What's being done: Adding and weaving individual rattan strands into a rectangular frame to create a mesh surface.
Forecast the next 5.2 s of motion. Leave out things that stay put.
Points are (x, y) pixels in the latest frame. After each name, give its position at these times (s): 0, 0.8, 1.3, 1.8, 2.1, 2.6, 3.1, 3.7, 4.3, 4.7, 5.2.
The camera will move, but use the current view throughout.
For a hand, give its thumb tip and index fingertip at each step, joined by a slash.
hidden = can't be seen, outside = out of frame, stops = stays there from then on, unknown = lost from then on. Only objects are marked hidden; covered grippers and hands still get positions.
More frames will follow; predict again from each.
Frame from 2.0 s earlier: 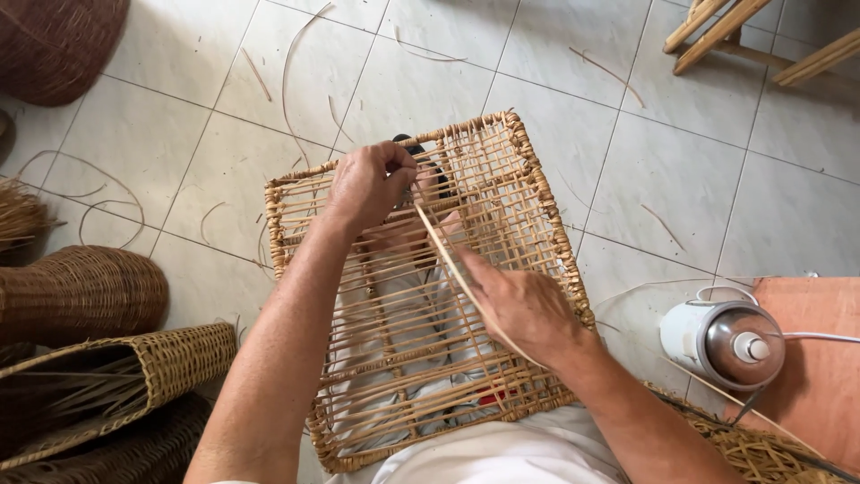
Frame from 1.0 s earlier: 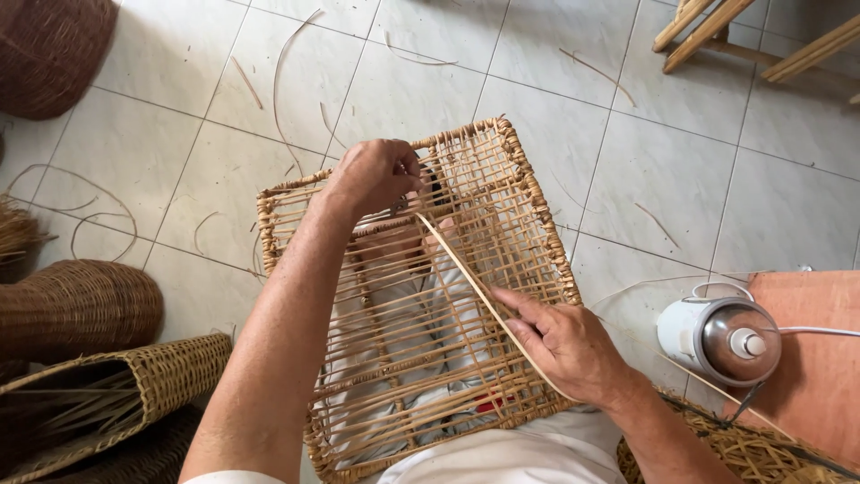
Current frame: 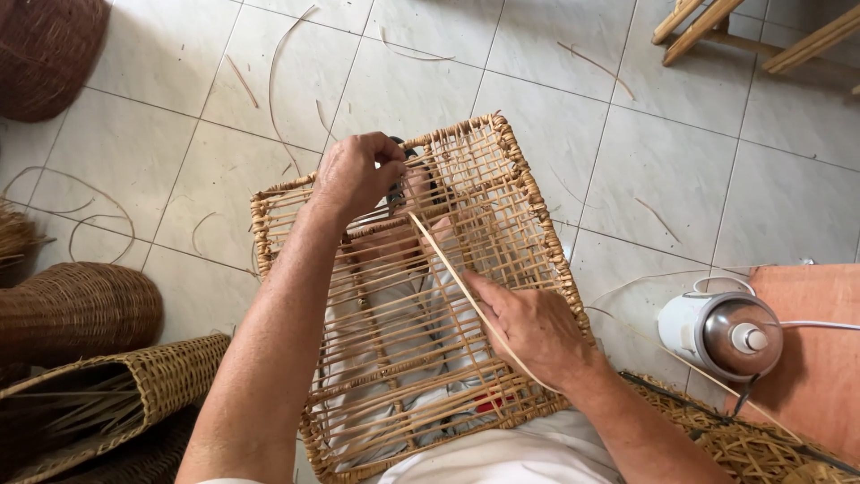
right hand: (487, 299)/(463, 266) (497, 320)/(476, 277) (494, 313)/(476, 277) (493, 317)/(474, 268) (490, 301)/(460, 262) (492, 306)/(464, 272) (492, 310)/(463, 277) (491, 325)/(466, 272) (493, 325)/(467, 273) (492, 324)/(467, 270) (485, 304)/(458, 270)

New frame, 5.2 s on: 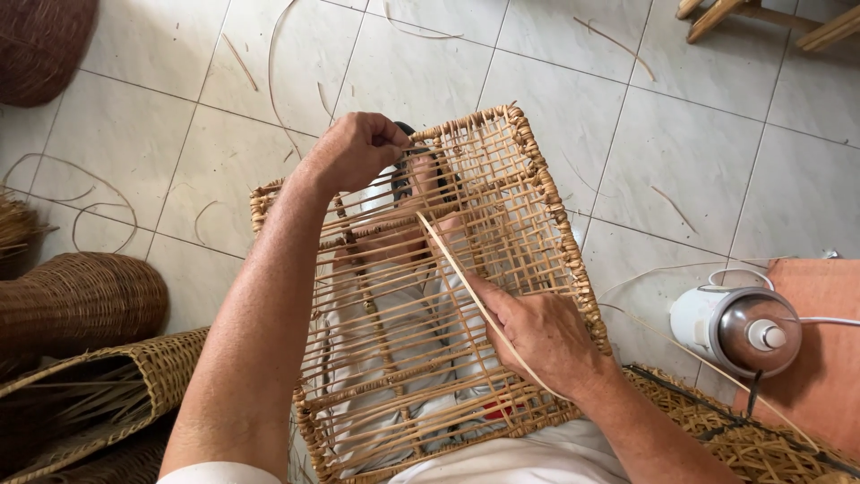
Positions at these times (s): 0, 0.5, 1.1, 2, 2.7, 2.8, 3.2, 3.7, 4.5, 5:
right hand: (492, 307)/(465, 271) (494, 325)/(468, 266) (496, 326)/(471, 269) (500, 328)/(475, 273) (500, 328)/(478, 268) (502, 328)/(480, 269) (501, 327)/(480, 269) (493, 323)/(468, 264) (485, 306)/(461, 259) (506, 331)/(484, 275)

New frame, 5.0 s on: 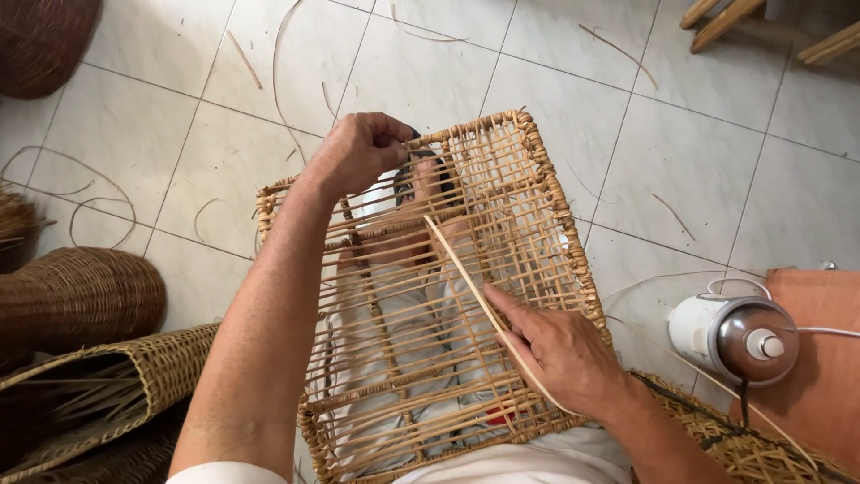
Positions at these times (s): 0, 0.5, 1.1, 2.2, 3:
long thin rattan strand: (470, 284) (466, 284) (449, 288) (452, 274) (456, 257)
left hand: (402, 155)/(406, 143) (404, 155)/(406, 143) outside (395, 129)/(387, 146) (312, 4)/(319, 8)
right hand: (509, 337)/(488, 281) (506, 336)/(484, 282) (500, 339)/(483, 283) (495, 325)/(478, 274) (504, 327)/(479, 278)

